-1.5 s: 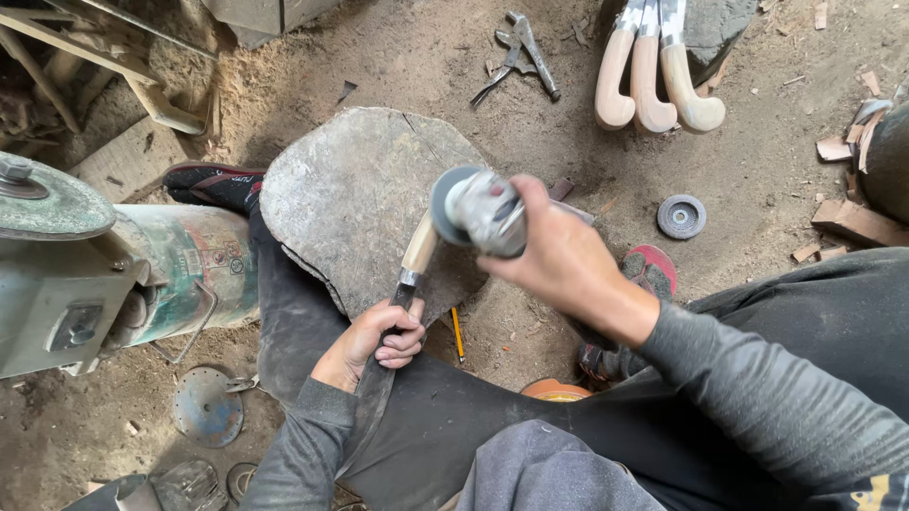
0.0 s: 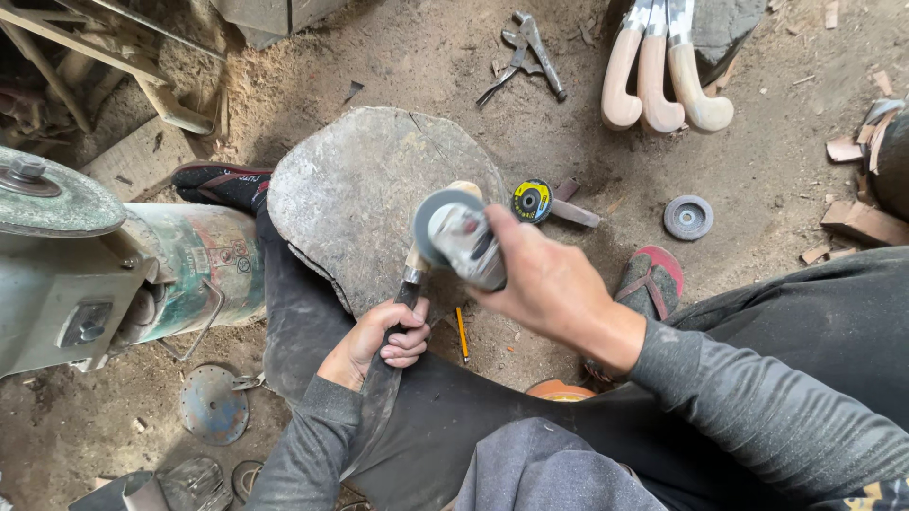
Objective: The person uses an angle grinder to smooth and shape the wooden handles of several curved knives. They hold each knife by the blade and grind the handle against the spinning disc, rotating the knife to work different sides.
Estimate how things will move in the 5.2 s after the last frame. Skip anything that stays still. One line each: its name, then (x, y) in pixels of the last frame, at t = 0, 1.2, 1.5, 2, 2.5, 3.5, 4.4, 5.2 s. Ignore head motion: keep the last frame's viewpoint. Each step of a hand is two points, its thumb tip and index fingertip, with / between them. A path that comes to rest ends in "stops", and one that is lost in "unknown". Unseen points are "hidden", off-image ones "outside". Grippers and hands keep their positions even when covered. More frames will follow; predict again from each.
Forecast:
angle grinder with grey disc: (473, 248) (512, 215) (470, 252) (459, 270) (545, 186) (553, 233) (543, 229) (538, 245)
curved knife with wooden handle: (406, 295) (405, 295) (414, 298) (416, 308) (421, 307) (402, 312) (376, 280) (403, 309)
left hand: (416, 318)/(400, 326) (413, 315)/(398, 323) (422, 319)/(409, 327) (424, 322)/(417, 328) (412, 296)/(436, 306) (403, 290)/(408, 316) (379, 266)/(376, 290) (404, 295)/(405, 317)
right hand: (474, 292)/(491, 209) (494, 255)/(533, 176) (472, 296)/(491, 215) (465, 314)/(477, 230) (525, 224)/(570, 152) (538, 270)/(574, 196) (526, 265)/(561, 191) (525, 286)/(557, 206)

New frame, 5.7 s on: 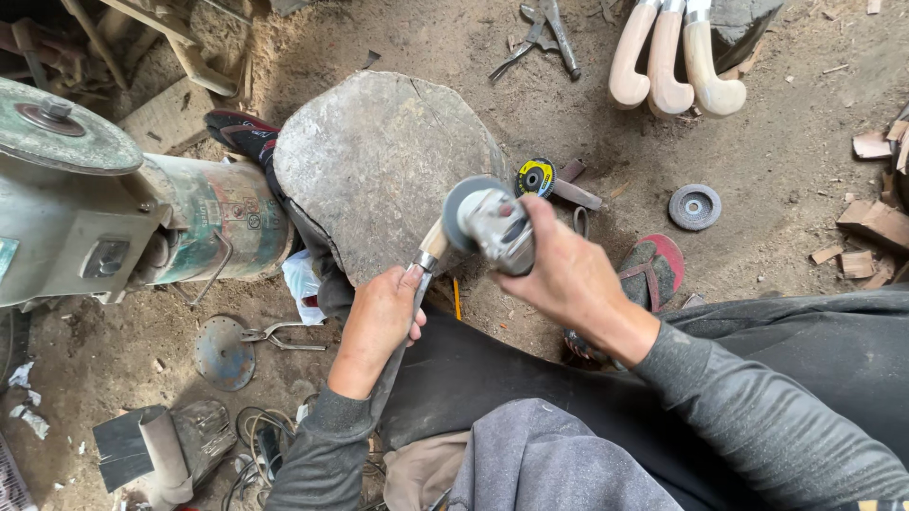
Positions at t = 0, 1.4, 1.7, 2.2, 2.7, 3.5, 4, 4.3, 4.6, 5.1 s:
angle grinder with grey disc: (503, 234) (642, 155) (645, 154) (562, 198) (502, 258) (526, 232) (496, 265) (562, 208) (527, 230) (573, 201)
curved knife with wooden handle: (418, 287) (276, 210) (256, 174) (433, 296) stops
left hand: (418, 268)/(420, 294) (256, 204)/(271, 187) (258, 149)/(280, 169) (453, 291)/(445, 306) stops
right hand: (498, 276)/(528, 201) (587, 191)/(673, 104) (595, 190)/(683, 101) (544, 237)/(586, 162) (501, 302)/(522, 223) (522, 275)/(553, 204) (500, 310)/(517, 224) (536, 241)/(586, 177) (520, 273)/(552, 206) (545, 231)/(601, 166)

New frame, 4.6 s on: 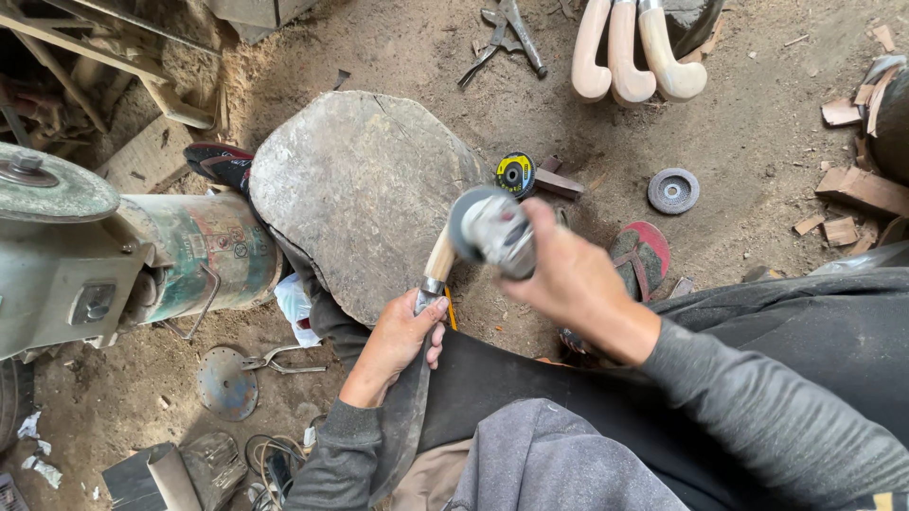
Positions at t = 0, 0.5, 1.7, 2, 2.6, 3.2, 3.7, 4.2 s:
angle grinder with grey disc: (506, 238) (549, 205) (533, 198) (517, 242) (533, 220) (523, 214) (485, 265) (545, 198)
curved knife with wooden handle: (425, 308) (424, 309) (402, 301) (401, 301) (399, 298) (418, 300) stops
left hand: (446, 301)/(442, 317) (445, 300)/(440, 317) (420, 297)/(416, 312) (419, 296)/(413, 310) (419, 297)/(410, 308) (434, 298)/(427, 308) (436, 301)/(424, 302) (434, 301)/(425, 300)
right hand: (503, 283)/(528, 212) (523, 238)/(573, 167) (515, 236)/(556, 161) (511, 284)/(535, 206) (510, 255)/(554, 183) (509, 253)/(547, 180) (487, 310)/(502, 230) (521, 234)/(568, 164)

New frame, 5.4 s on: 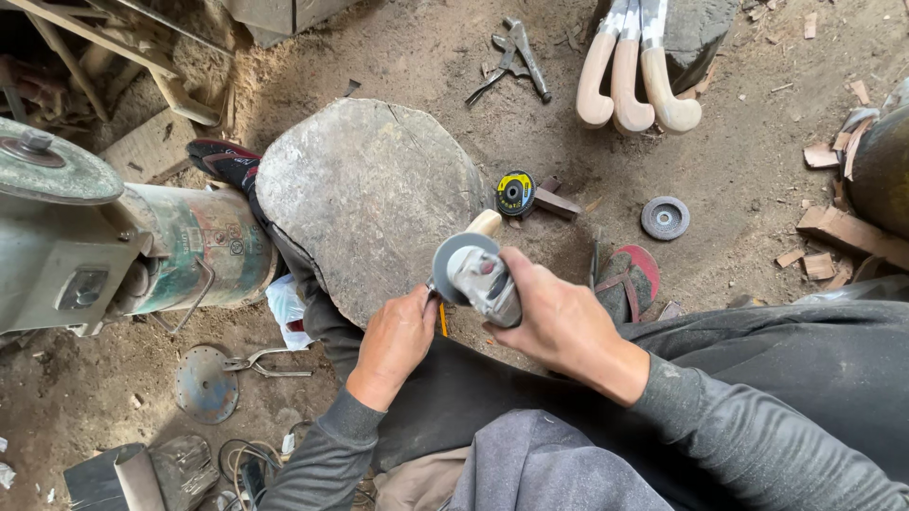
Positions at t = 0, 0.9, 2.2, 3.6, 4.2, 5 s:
angle grinder with grey disc: (487, 287) (505, 249) (563, 206) (531, 220) (560, 209) (574, 207)
curved knife with wooden handle: (426, 304) (427, 299) (370, 266) (366, 265) (361, 246) (440, 239)
left hand: (436, 301)/(431, 295) (433, 302)/(425, 297) (381, 268)/(383, 255) (378, 269)/(378, 255) (414, 232)/(402, 200) (466, 239)/(466, 218)
right hand: (490, 330)/(503, 248) (505, 290)/(531, 220) (532, 233)/(584, 169) (509, 254)/(552, 185) (528, 231)/(579, 175) (542, 226)/(589, 174)

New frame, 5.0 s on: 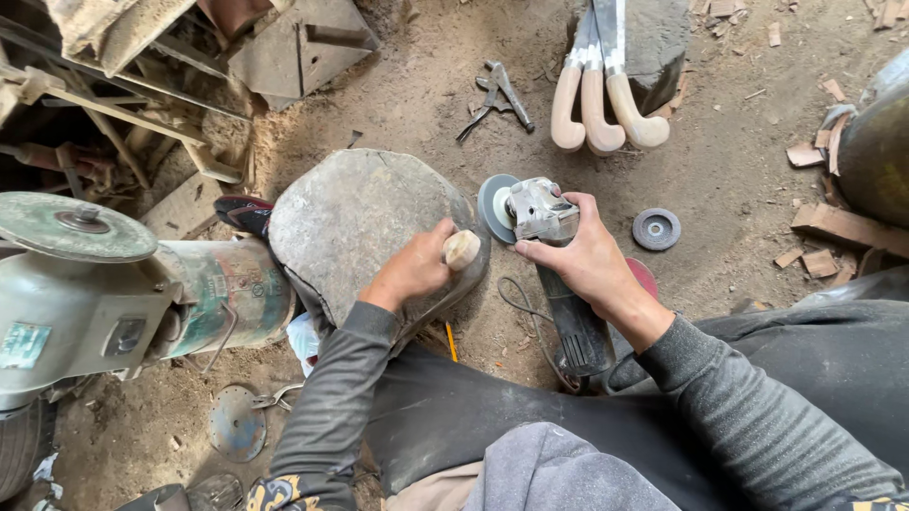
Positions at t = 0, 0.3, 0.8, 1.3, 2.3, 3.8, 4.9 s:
angle grinder with grey disc: (547, 227) (562, 222) (545, 229) (536, 228) (535, 229) (517, 242) (510, 244)
curved knife with wooden handle: (433, 265) (439, 250) (423, 258) (412, 262) (410, 260) (359, 297) (325, 338)
left hand: (457, 263)/(456, 243) (475, 250)/(462, 241) (474, 254)/(469, 241) (472, 251)/(473, 235) (470, 250)/(468, 234) (451, 261)/(446, 247) (439, 259)/(426, 256)
right hand: (515, 248)/(560, 194) (529, 239)/(569, 191) (525, 250)/(552, 205) (515, 261)/(553, 194) (511, 261)/(550, 193) (499, 284)/(533, 207) (498, 286)/(530, 199)

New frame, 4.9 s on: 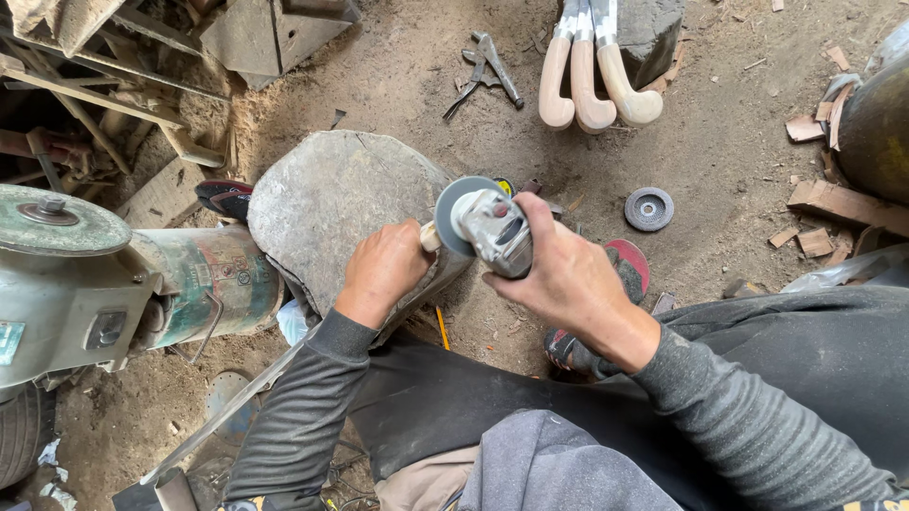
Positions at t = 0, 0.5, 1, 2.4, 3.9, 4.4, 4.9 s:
angle grinder with grey disc: (498, 237) (532, 207) (572, 185) (418, 335) (439, 297) (443, 293) (451, 305)
curved knife with wooden handle: (313, 336) (325, 292) (112, 208) (389, 252) (429, 239) (431, 235) (438, 240)
left hand: (427, 252)/(415, 249) (400, 238)/(396, 229) outside (359, 346)/(376, 320) (365, 347)/(382, 322) (371, 347)/(386, 322) (381, 346)/(395, 318)
right hand: (487, 280)/(518, 190) (510, 244)/(555, 170) (537, 220)/(600, 143) (423, 370)/(411, 296) (446, 334)/(443, 262) (449, 331)/(450, 255) (458, 341)/(463, 265)

